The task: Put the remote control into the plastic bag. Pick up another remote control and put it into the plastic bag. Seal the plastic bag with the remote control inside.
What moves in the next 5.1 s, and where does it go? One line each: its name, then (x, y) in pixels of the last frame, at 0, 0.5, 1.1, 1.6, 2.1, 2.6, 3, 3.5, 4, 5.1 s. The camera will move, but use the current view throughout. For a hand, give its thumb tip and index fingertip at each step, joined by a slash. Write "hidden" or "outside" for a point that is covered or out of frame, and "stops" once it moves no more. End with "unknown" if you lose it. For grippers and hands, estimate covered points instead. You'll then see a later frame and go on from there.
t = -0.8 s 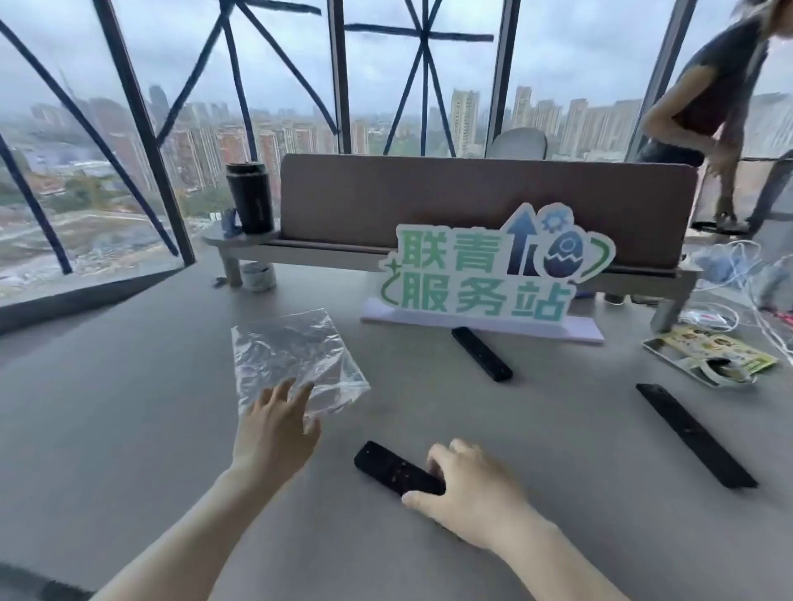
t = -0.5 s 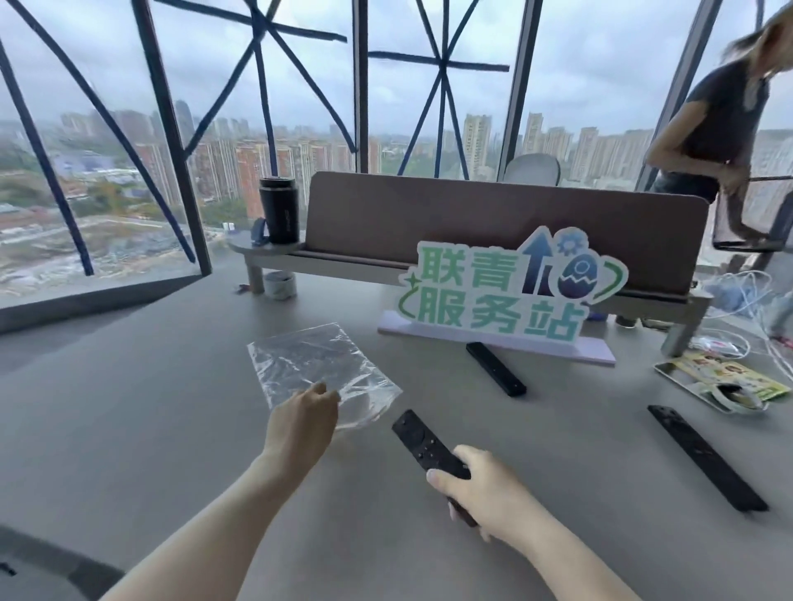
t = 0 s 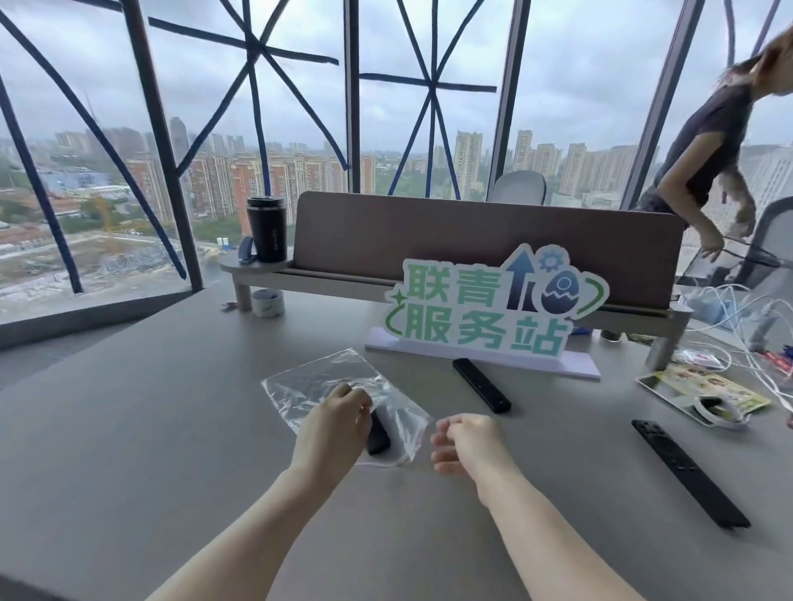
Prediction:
clear plastic zip bag: (341, 399) (354, 391) (347, 393) (361, 406) (399, 412) (393, 413) (395, 421) (458, 357) (520, 418) (550, 407)
short black remote: (481, 385) (482, 379) (410, 435) hidden hidden hidden hidden hidden hidden hidden
long black remote: (689, 472) (689, 472) (689, 472) (687, 468) (627, 469) (436, 422) (436, 422) hidden hidden hidden
left hand: (363, 409)/(366, 413) (393, 395)/(397, 396) (386, 390)/(385, 404) (435, 395)/(440, 392) (466, 398)/(469, 393) (437, 413)/(449, 407) (399, 478)/(425, 439) (403, 279)/(404, 277) (440, 314)/(437, 315) (509, 297)/(512, 298)
right hand: (456, 437)/(436, 433) (487, 395)/(504, 401) (422, 430)/(424, 451) (647, 452)/(666, 443) (637, 472)/(625, 486) (511, 449)/(501, 438) (494, 427)/(481, 425) (554, 296)/(532, 291) (610, 297)/(592, 310) (519, 296)/(528, 304)

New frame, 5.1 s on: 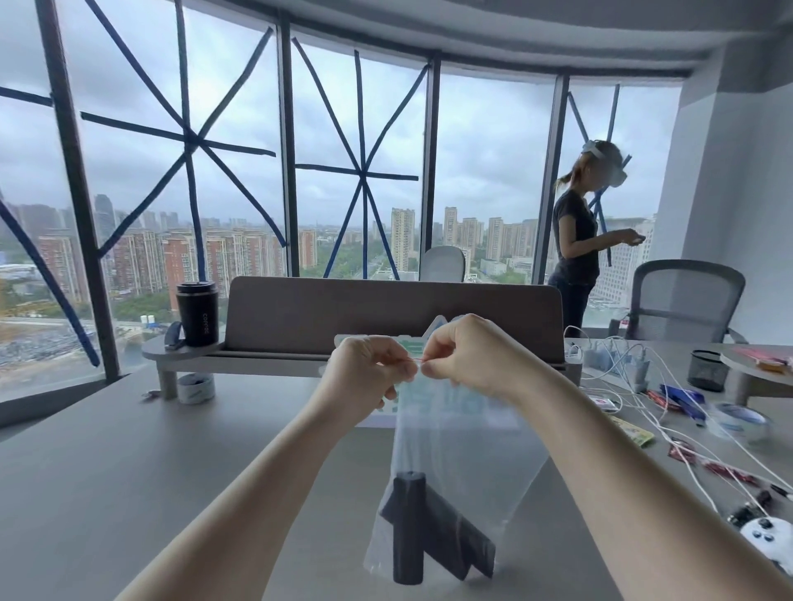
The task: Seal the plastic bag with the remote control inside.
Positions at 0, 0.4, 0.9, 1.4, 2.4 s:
clear plastic zip bag: (452, 465) (444, 461) (404, 450) (358, 440) (205, 431)
left hand: (412, 371)/(413, 372) (409, 362)/(412, 367) (356, 349)/(362, 352) (288, 354)/(295, 348) (142, 428)/(148, 430)
right hand: (418, 369)/(426, 375) (419, 358)/(418, 370) (445, 356)/(448, 369) (436, 358)/(444, 372) (241, 430)/(254, 436)

